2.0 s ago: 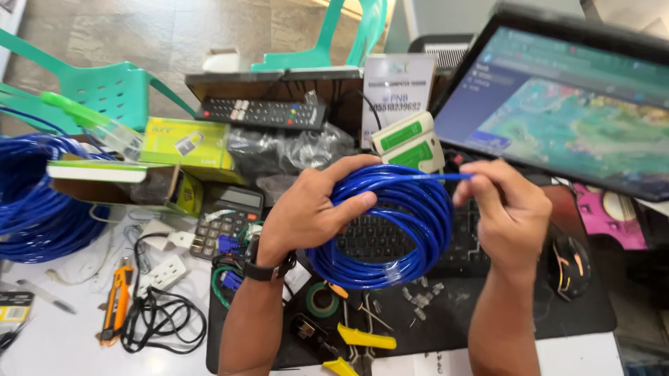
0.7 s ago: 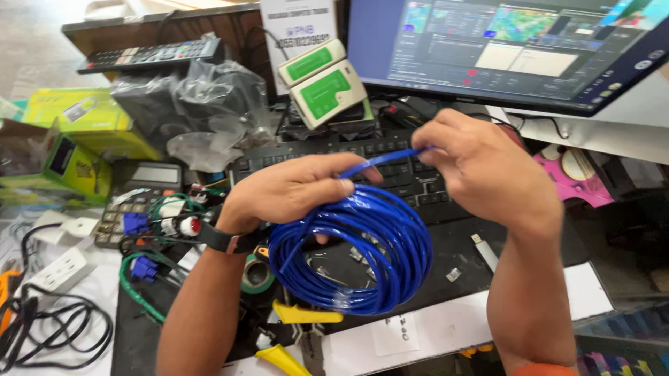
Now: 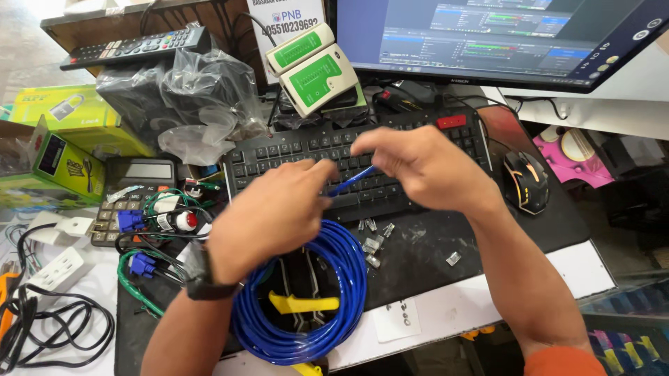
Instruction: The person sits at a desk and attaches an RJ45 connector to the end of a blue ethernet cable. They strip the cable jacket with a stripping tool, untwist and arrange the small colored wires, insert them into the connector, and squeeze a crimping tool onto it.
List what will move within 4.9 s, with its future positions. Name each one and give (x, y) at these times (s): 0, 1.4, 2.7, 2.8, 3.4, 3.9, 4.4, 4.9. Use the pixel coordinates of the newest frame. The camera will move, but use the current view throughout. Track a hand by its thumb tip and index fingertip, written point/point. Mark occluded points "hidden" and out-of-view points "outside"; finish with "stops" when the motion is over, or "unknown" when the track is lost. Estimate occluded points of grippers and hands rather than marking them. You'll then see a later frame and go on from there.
small coil of blue ethernet cable: (299, 290) (318, 281) (283, 292) (277, 293) (264, 305) (273, 302) (267, 305) (279, 313)
yellow-handled crimping tool: (274, 322) (274, 322) (274, 322) (274, 322) (274, 322) (245, 315) (162, 329) (174, 224)
left hand: (322, 204)/(327, 183) (373, 177)/(369, 180) (214, 286)/(220, 266) (205, 303)/(213, 276) (197, 343)/(211, 297) (189, 328)/(203, 296) (157, 311)/(155, 303) (152, 221)/(133, 209)
right hand: (379, 161)/(361, 153) (415, 135)/(405, 145) (261, 202)/(265, 193) (247, 196)/(251, 193) (197, 216)/(198, 194) (254, 170)/(254, 180) (281, 197)/(288, 211) (269, 228)/(269, 215)

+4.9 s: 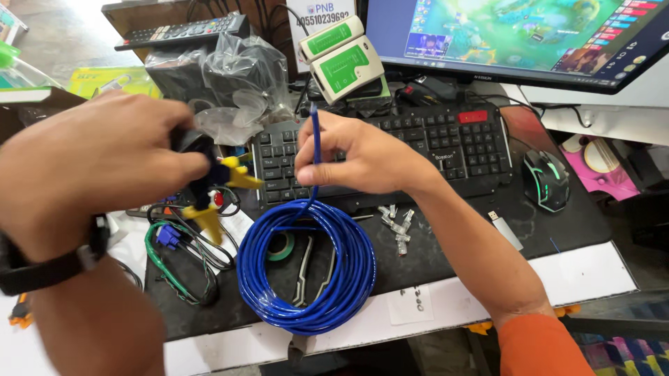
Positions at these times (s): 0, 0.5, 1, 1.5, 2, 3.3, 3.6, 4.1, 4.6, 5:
small coil of blue ethernet cable: (306, 267) (297, 263) (311, 256) (218, 233) (108, 233) (173, 218) (173, 217) (187, 211) stops
yellow-handled crimping tool: (209, 180) (272, 101) (291, 84) (327, 80) (346, 72) (358, 80) (342, 95) (328, 95) (325, 98) (323, 98)
left hand: (192, 168)/(174, 158) (249, 64)/(233, 14) (297, 86)/(294, 93) (87, 108)/(62, 89) (103, 32)/(125, 52) (308, 103)/(308, 94) (315, 103)/(316, 92) (319, 105)/(314, 79) (321, 106)/(314, 62) (320, 109)/(311, 57)
right hand: (301, 183)/(300, 173) (304, 152)/(293, 144) (301, 146)/(295, 109) (313, 109)/(324, 84) (331, 87)/(342, 81) (356, 146)/(323, 84) (330, 162)/(320, 79) (331, 159)/(327, 67) (335, 155)/(330, 69) (339, 152)/(334, 67)

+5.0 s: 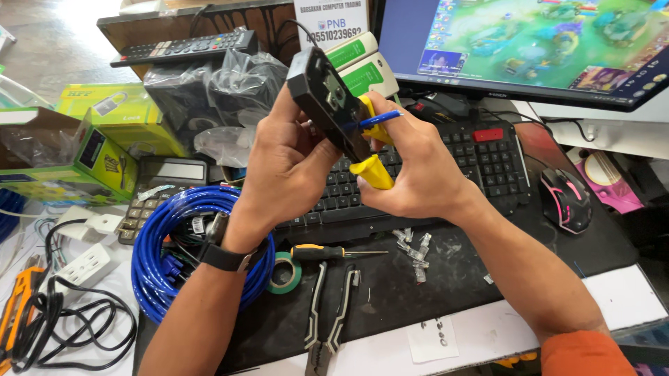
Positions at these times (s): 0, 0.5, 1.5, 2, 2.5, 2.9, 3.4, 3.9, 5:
yellow-handled crimping tool: (347, 123) (346, 130) (346, 134) (349, 163) (378, 138) (396, 217) (360, 272) (368, 275) (368, 275)
left hand: (346, 136)/(338, 80) (340, 145)/(328, 86) (331, 145)/(344, 133) (325, 176)/(341, 149) (349, 171)/(357, 164) (349, 133)/(342, 143) (367, 153)/(365, 149) (392, 186)/(388, 185) (398, 223)/(397, 223)
right hand: (363, 180)/(361, 90) (362, 177)/(363, 106) (366, 174)/(366, 104) (384, 180)/(373, 122) (385, 202)/(385, 117) (421, 249)/(399, 173) (394, 290)/(364, 238) (427, 197)/(423, 188) (417, 194)/(413, 210)

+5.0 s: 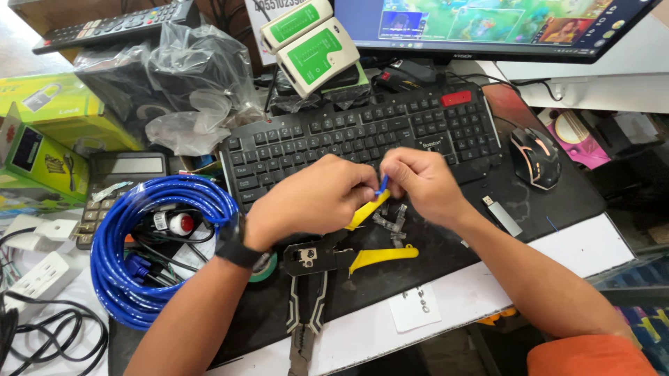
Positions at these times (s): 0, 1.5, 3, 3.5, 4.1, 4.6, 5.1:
small coil of blue ethernet cable: (164, 251) (169, 249) (170, 245) (171, 243) stops
short piece of blue cable jacket: hidden hidden hidden hidden hidden (458, 161) (425, 190)
left hand: (367, 194)/(367, 195) (374, 192)/(362, 196) (383, 194)/(367, 188) (393, 223)/(374, 215) (398, 210)/(391, 217) (399, 171)/(369, 188) (379, 169)/(387, 158)
right hand: (386, 164)/(384, 181) (378, 190)/(379, 179) (388, 178)/(385, 174) (392, 223)/(382, 210) (398, 203)/(404, 221) (428, 166)/(444, 177) (409, 206)/(410, 200)

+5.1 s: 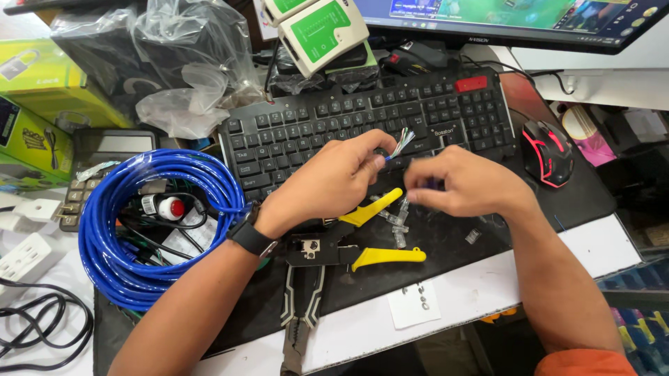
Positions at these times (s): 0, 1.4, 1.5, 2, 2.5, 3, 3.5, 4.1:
short piece of blue cable jacket: (432, 185) (453, 307) stops
left hand: (384, 161)/(393, 149) (375, 159)/(393, 162) (374, 162)/(393, 164) (381, 157)/(390, 105) (381, 159)/(399, 113) (382, 152)/(387, 113) (386, 157)/(390, 121) (382, 134)/(372, 134)
right hand: (413, 200)/(414, 194) (406, 156)/(402, 118) (404, 158)/(401, 117) (399, 163)/(393, 127) (398, 162)/(400, 153) (426, 157)/(412, 155) (426, 152)/(418, 125) (409, 151)/(410, 157)

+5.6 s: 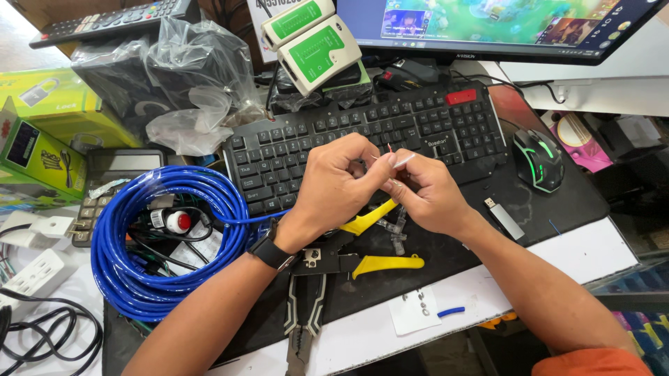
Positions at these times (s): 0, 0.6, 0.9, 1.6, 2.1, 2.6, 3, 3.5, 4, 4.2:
yellow-handled crimping tool: (343, 251) (343, 251) (343, 251) (343, 251) (343, 250) (371, 234) (388, 158) (381, 153) (375, 176) (370, 185)
left hand: (390, 158)/(375, 168) (380, 159)/(384, 160) (377, 156)/(367, 161) (382, 146)/(371, 142) (369, 154)/(363, 144) (378, 160)/(363, 144) (373, 161)/(382, 154) (368, 175)/(385, 149) (372, 198)/(386, 155) (371, 189)/(378, 176)
right hand: (386, 182)/(385, 175) (390, 178)/(389, 175) (386, 182)/(388, 179) (384, 262)/(365, 209) (384, 288)/(347, 210) (427, 266)/(378, 204) (394, 197)/(421, 124) (380, 206)/(402, 138) (388, 212)/(405, 145) (390, 216)/(403, 150)

